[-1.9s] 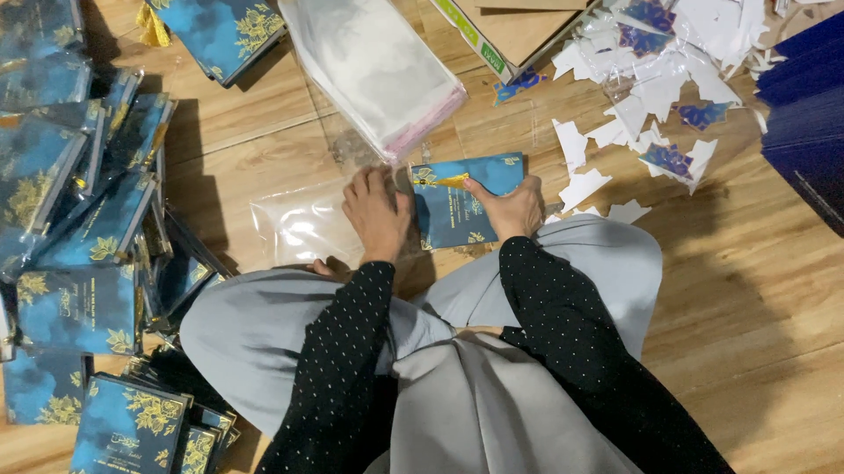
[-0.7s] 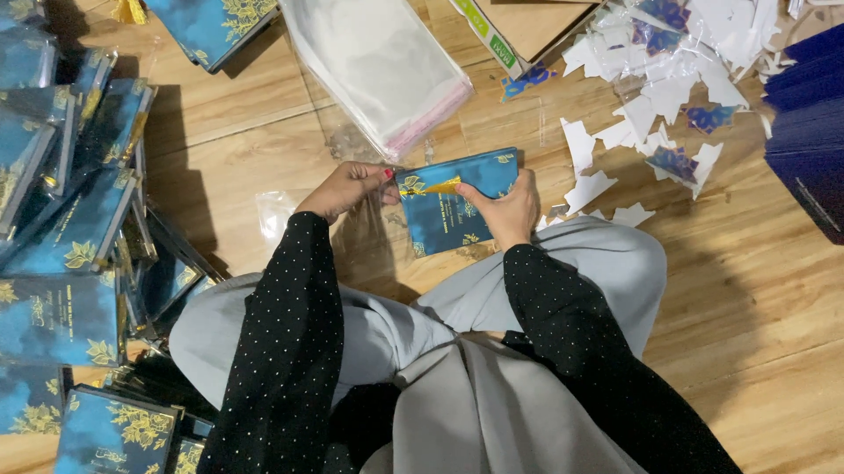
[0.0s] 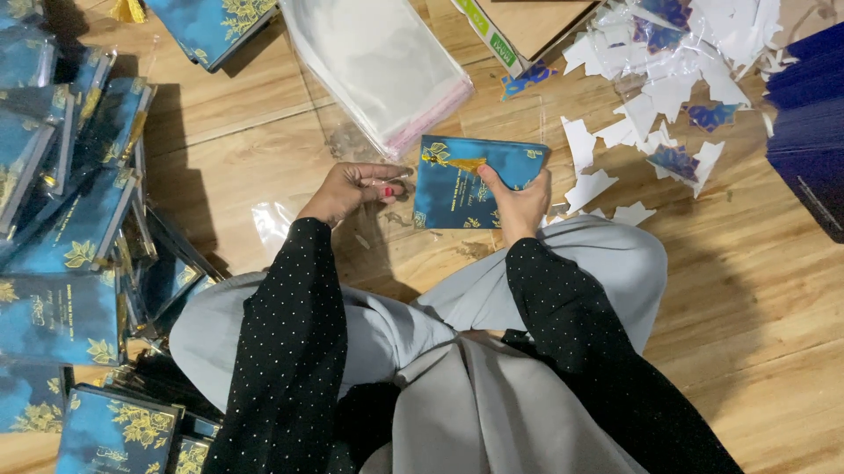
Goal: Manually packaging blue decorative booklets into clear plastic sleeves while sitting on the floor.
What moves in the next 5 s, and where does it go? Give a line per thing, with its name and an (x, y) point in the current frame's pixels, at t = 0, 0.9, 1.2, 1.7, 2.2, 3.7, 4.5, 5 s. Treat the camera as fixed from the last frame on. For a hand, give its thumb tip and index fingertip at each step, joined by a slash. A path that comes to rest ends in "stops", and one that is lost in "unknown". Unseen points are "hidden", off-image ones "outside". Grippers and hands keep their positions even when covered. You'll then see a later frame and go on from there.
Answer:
blue booklet with gold flowers and tassel: (477, 182) (494, 170) (493, 165) (483, 162) (475, 169) (444, 196) (449, 201) (450, 199)
clear plastic sleeve: (332, 224) (341, 227) (351, 228) (344, 224) (337, 224) (331, 227) stops
left hand: (395, 192)/(404, 169) (394, 193)/(400, 169) (402, 187)/(410, 172) (395, 185)/(404, 166) (383, 177)/(392, 166) (372, 171)/(378, 163) (376, 178)/(376, 151) (385, 181)/(378, 152)
right hand: (479, 170)/(521, 174) (495, 157)/(532, 156) (504, 151)/(531, 148) (488, 151)/(522, 153) (475, 157)/(518, 159) (447, 178)/(492, 175) (452, 184)/(497, 179) (452, 184)/(498, 181)

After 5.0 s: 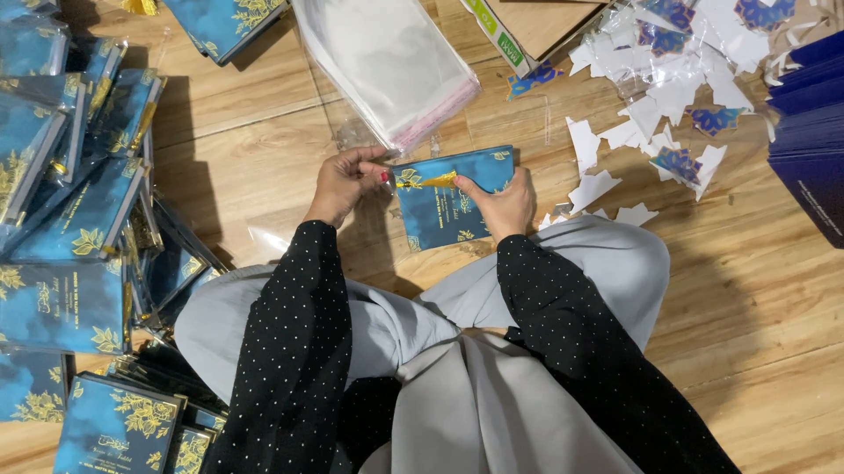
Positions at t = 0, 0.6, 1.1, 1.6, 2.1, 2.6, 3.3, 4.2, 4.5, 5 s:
blue booklet with gold flowers and tassel: (455, 198) (455, 198) (451, 201) (451, 203) (454, 203) (447, 205) (468, 179) (466, 231) (459, 235) (479, 230)
clear plastic sleeve: (340, 226) (340, 226) (342, 228) (344, 230) (351, 230) (357, 234) (429, 168) (464, 219) (457, 218) (474, 215)
left hand: (390, 179)/(384, 150) (393, 175)/(387, 150) (395, 168)/(393, 152) (390, 173)/(391, 154) (384, 184)/(389, 178) (399, 199)/(401, 177) (417, 169)/(336, 146) (441, 197)/(430, 187) (425, 209)/(420, 204) (443, 227)/(429, 227)
right hand: (457, 182)/(503, 180) (457, 181)/(501, 177) (454, 185)/(499, 180) (457, 183)/(501, 180) (457, 184)/(501, 183) (450, 187)/(494, 182) (481, 161)/(492, 169) (498, 192)/(499, 180) (490, 202)/(491, 192) (505, 197)/(504, 190)

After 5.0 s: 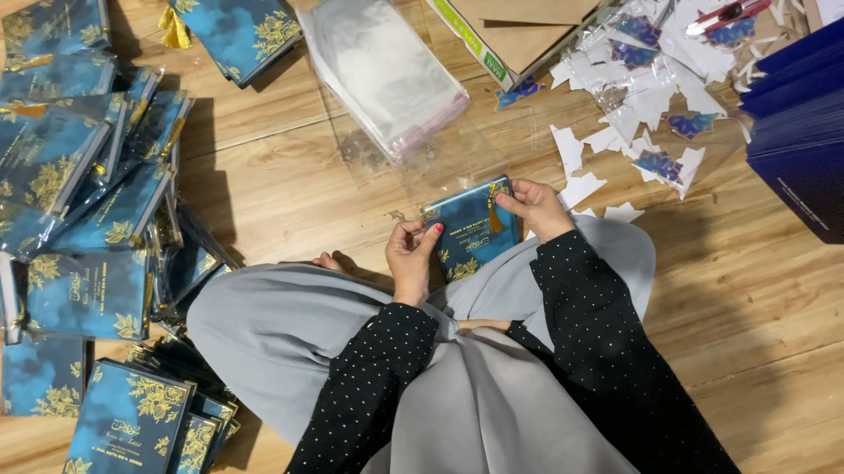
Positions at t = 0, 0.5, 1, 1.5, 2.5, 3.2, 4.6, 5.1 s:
blue booklet with gold flowers and tassel: (472, 228) (470, 227) (471, 226) (433, 179) (441, 188) (438, 194) (438, 191) (424, 177)
clear plastic sleeve: (467, 215) (466, 216) (468, 215) (433, 182) (441, 194) (438, 197) (438, 188) (426, 175)
left hand: (439, 227)/(426, 228) (437, 222)/(430, 214) (451, 252)/(441, 256) (424, 219)/(418, 217) (414, 190)/(413, 179) (397, 177)/(405, 189) (393, 180)/(395, 181) (411, 192)/(395, 170)
right hand: (494, 196)/(494, 190) (496, 205)/(495, 197) (500, 228)/(505, 227) (484, 200)/(487, 189) (503, 189)/(498, 189) (482, 165)/(477, 164) (475, 173)/(479, 170) (451, 174)/(471, 148)

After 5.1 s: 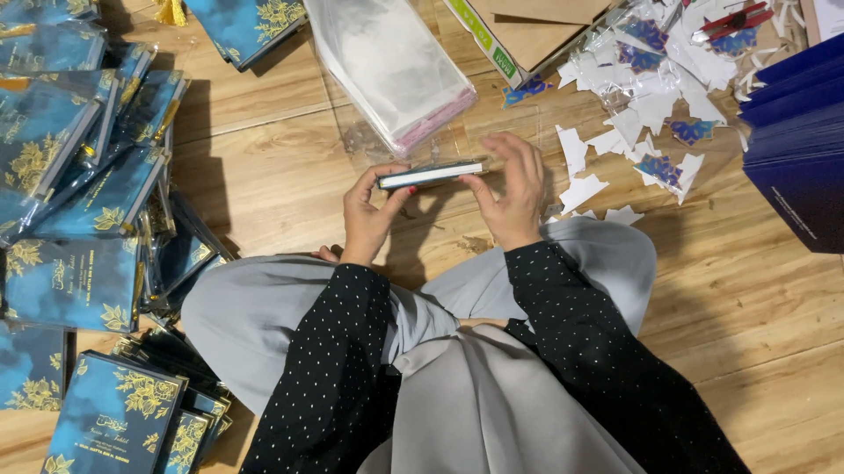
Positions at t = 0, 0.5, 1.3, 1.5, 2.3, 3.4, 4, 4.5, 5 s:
blue booklet with gold flowers and tassel: (433, 175) (423, 176) (449, 220) (452, 218) (447, 175) (426, 202) (436, 233) stops
clear plastic sleeve: (435, 172) (423, 174) (449, 213) (452, 212) (447, 171) (424, 189) (432, 214) (427, 221) (429, 226)
left hand: (419, 190)/(403, 166) (416, 186)/(405, 162) (464, 171)/(461, 174) (463, 163)/(463, 165) (409, 160)/(412, 163) (390, 152)/(388, 152) (381, 156)/(387, 158) (376, 158)/(377, 154) (381, 161)/(380, 154)
right hand: (461, 173)/(483, 147) (432, 174)/(432, 166) (467, 206)/(466, 197) (474, 201)/(470, 198) (452, 198)/(468, 203) (451, 183)/(452, 182) (456, 192)/(461, 197) (412, 166)/(408, 154) (367, 148)/(375, 149)

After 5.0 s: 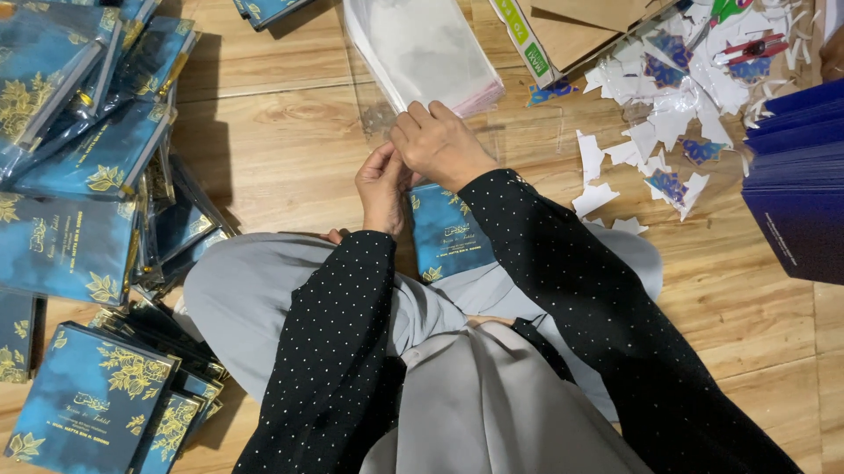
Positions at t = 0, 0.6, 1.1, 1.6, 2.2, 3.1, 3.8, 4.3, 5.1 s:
blue booklet with gold flowers and tassel: (450, 232) (455, 230) (466, 228) (465, 222) stops
clear plastic sleeve: (448, 221) (452, 210) (467, 206) (466, 205) (468, 207) (464, 199) (460, 200) (462, 198) (467, 216)
left hand: (404, 148)/(403, 141) (398, 147)/(400, 137) (415, 142)/(412, 123) (427, 163)/(421, 159) (436, 158)/(429, 152) (426, 140)/(424, 135) (426, 133)/(427, 129) (428, 123)/(429, 118) (411, 195)/(414, 186)
right hand: (397, 135)/(404, 136) (644, 39)/(659, 28) (507, 168)/(494, 165) (511, 163)/(512, 163) (504, 154)/(505, 147) (511, 138)/(521, 128) (468, 171)/(471, 169) (503, 130)/(507, 120) (516, 198)/(524, 202)

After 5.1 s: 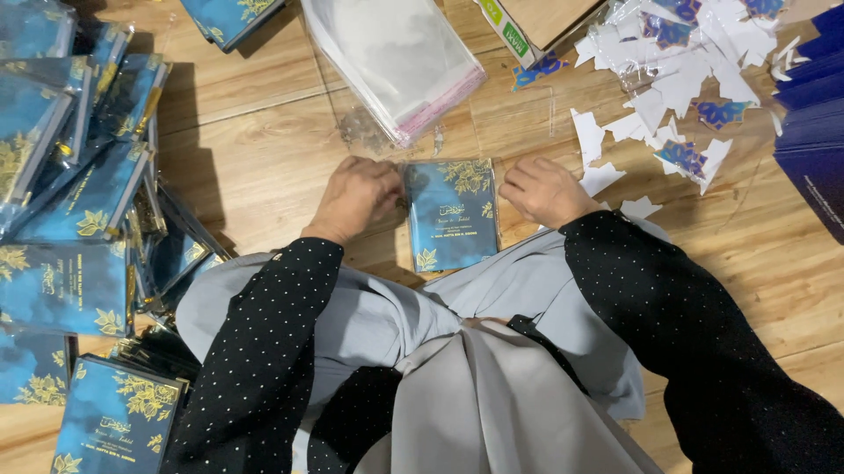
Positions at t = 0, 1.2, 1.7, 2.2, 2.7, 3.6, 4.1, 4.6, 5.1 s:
blue booklet with gold flowers and tassel: (452, 215) (452, 218) (448, 216) (467, 191) (493, 172) (275, 151) outside outside outside
clear plastic sleeve: (452, 212) (452, 217) (448, 216) (467, 191) (493, 172) (275, 151) outside outside outside
left hand: (393, 196)/(395, 187) (405, 217)/(408, 219) (413, 255)/(405, 246) (397, 190)/(410, 193) (521, 279)/(460, 187) (246, 188)/(250, 195) outside (341, 120)/(308, 80) (337, 102)/(338, 116)
right hand: (502, 188)/(512, 191) (495, 211)/(505, 212) (462, 164)/(462, 161) (480, 157)/(482, 143) (530, 146)/(513, 147) (499, 173)/(470, 178) (475, 175)/(466, 181) (421, 114)/(423, 79) (439, 124)/(446, 120)

